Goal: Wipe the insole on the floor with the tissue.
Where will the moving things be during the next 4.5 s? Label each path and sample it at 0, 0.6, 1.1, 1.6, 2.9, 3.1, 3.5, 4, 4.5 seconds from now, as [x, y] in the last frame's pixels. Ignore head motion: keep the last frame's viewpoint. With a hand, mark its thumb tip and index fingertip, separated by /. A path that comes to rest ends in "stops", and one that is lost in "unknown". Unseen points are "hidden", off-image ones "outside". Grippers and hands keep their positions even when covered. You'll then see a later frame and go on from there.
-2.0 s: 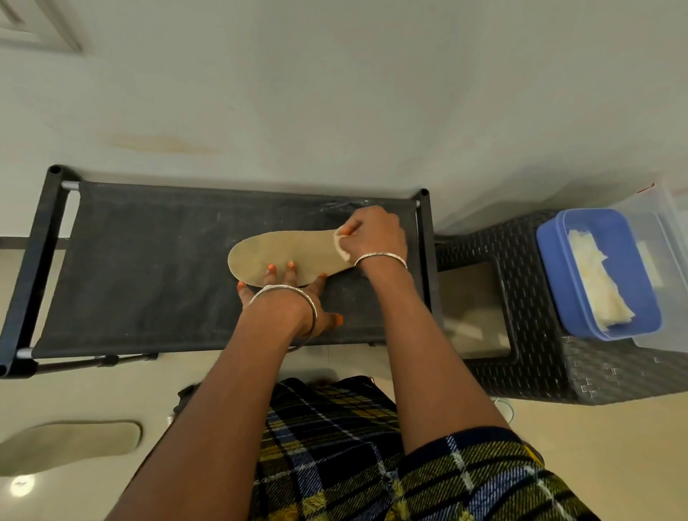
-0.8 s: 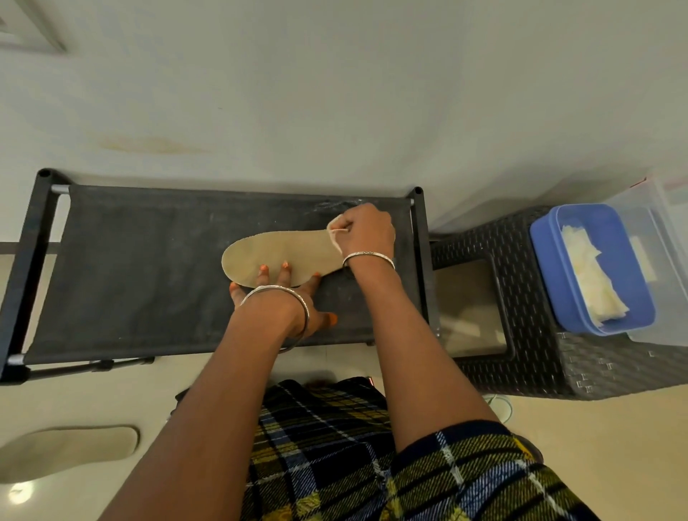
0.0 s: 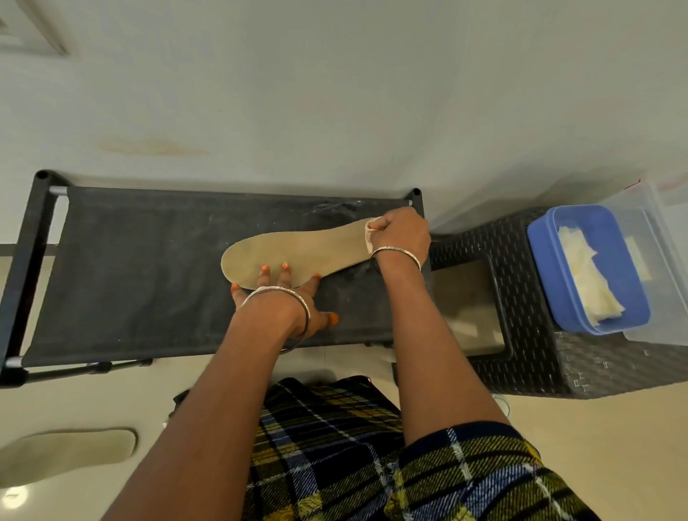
beige insole: [301, 252] [279, 263] stops
folded tissue: [371, 233] [328, 244] [333, 251] [345, 250] [368, 242] [375, 237] [353, 253] [364, 244] [358, 235]
right hand: [374, 227]/[373, 224] [333, 243]/[323, 237] [338, 252]/[330, 243] [350, 247]/[344, 243] [373, 234]/[375, 231] [381, 225]/[385, 223] [356, 248]/[361, 242] [370, 235]/[375, 232] [366, 225]/[363, 221]

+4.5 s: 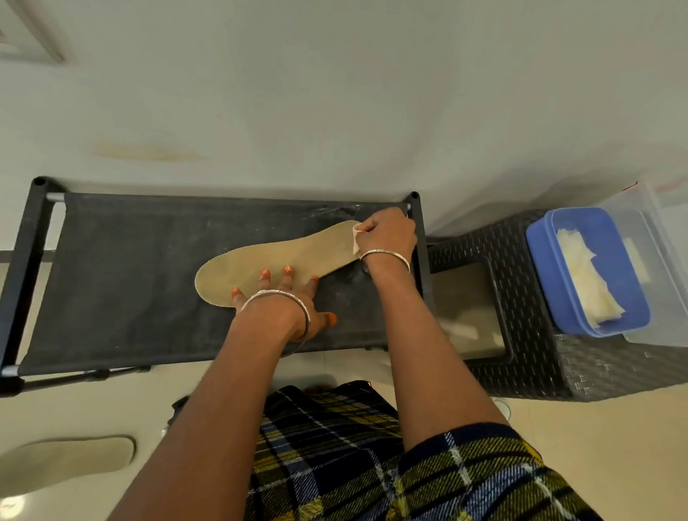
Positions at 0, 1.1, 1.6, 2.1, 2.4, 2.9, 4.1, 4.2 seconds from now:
folded tissue: [357, 238] [330, 245] [325, 240] [339, 235] [354, 227] [357, 226] [363, 248] [363, 256]
right hand: [365, 229]/[362, 225] [341, 240]/[325, 235] [335, 238]/[320, 232] [349, 236]/[336, 229] [366, 231]/[351, 223] [370, 228]/[356, 224] [372, 234]/[378, 231] [369, 239]/[377, 235]

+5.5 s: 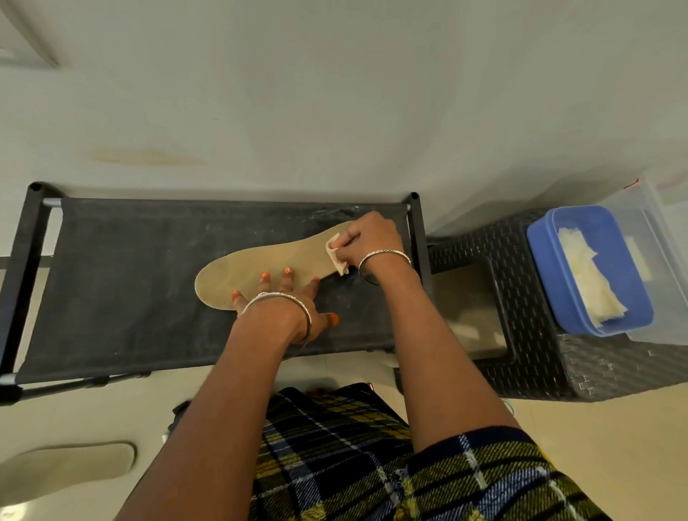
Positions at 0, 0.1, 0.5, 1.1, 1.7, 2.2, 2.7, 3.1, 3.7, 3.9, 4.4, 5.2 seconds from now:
folded tissue: [337, 255] [354, 248] [351, 247] [348, 226] [340, 250] [368, 244] [362, 253] [366, 245] [346, 233] [350, 233] [339, 235] [345, 246]
right hand: [340, 255]/[334, 248] [358, 239]/[359, 236] [355, 237]/[355, 238] [356, 233]/[343, 228] [345, 247]/[337, 242] [376, 232]/[378, 233] [364, 243]/[368, 243] [367, 236]/[368, 236] [351, 233]/[342, 225] [358, 229]/[349, 221] [350, 234]/[335, 227] [352, 245]/[342, 239]

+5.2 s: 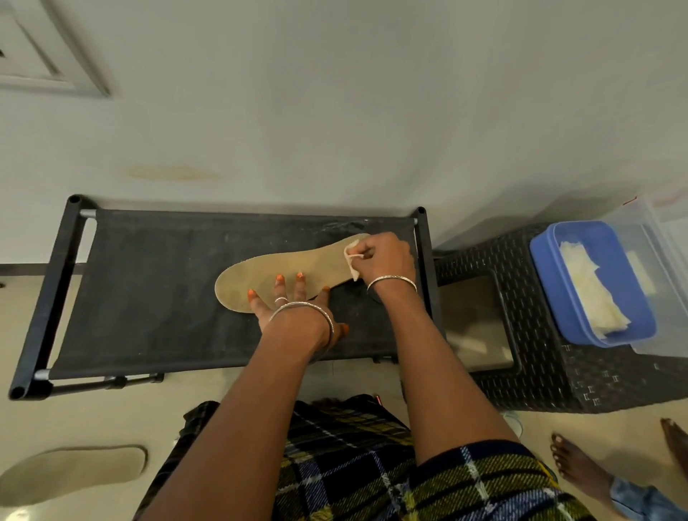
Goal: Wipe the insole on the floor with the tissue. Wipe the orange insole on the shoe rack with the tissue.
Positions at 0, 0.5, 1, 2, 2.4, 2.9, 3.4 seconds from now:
beige insole: [295, 273] [291, 274] [289, 274] [17, 456] outside outside outside
folded tissue: [351, 259] [377, 276] [411, 232] [4, 389] outside outside outside
left hand: [342, 326]/[323, 283] [351, 305]/[324, 288] [341, 278]/[336, 274] outside outside outside outside
right hand: [358, 258]/[349, 252] [377, 270]/[377, 270] [413, 230]/[417, 226] [21, 389]/[10, 370] outside outside outside

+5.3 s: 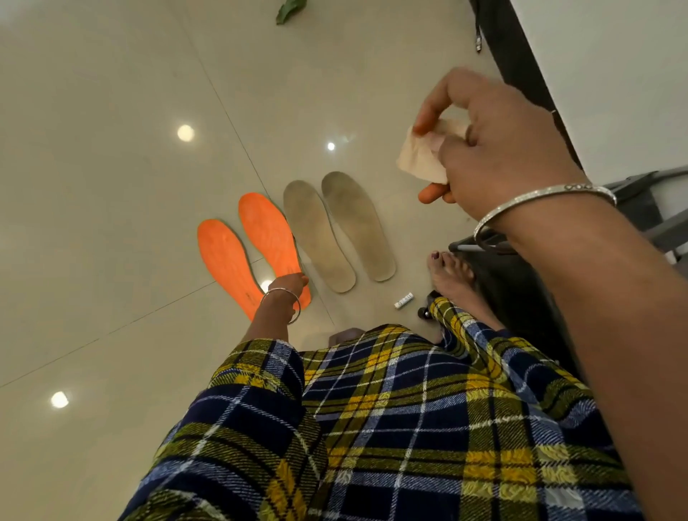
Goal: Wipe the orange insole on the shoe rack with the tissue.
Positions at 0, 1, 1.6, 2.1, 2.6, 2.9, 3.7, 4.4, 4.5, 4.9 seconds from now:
folded tissue: [428, 153] [424, 150] [424, 160] outside hidden hidden outside outside outside outside
orange insole: [275, 246] [276, 245] [287, 286] [306, 293] outside outside outside outside outside outside
left hand: [307, 279]/[301, 284] [291, 278]/[294, 283] [276, 298]/[272, 295] [255, 373]/[271, 280] outside unknown
right hand: [445, 135]/[416, 125] [438, 139]/[397, 136] [436, 164]/[421, 154] outside/[639, 309] unknown

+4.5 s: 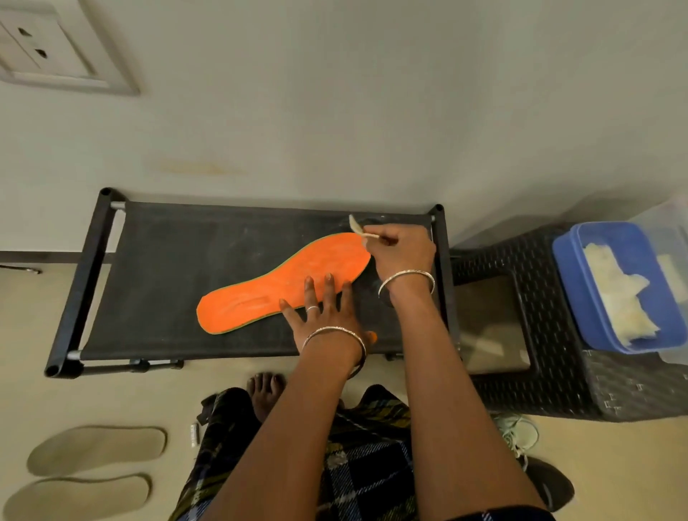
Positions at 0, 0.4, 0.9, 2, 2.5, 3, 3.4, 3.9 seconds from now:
folded tissue: [359, 228] [344, 266] [354, 252] [347, 265] [357, 240] [357, 239] [360, 232] [343, 243]
left hand: [372, 327]/[345, 275] [369, 331]/[346, 279] [368, 330]/[346, 280] [368, 333]/[346, 281] [362, 332]/[346, 279] [360, 330]/[346, 281] [357, 326]/[342, 277] [358, 323]/[340, 273]
right hand: [367, 240]/[366, 227] [352, 282]/[353, 273] [361, 265]/[361, 256] [351, 263]/[360, 258] [364, 244]/[362, 240] [367, 243]/[366, 238] [372, 241]/[369, 233] [343, 242]/[350, 242]

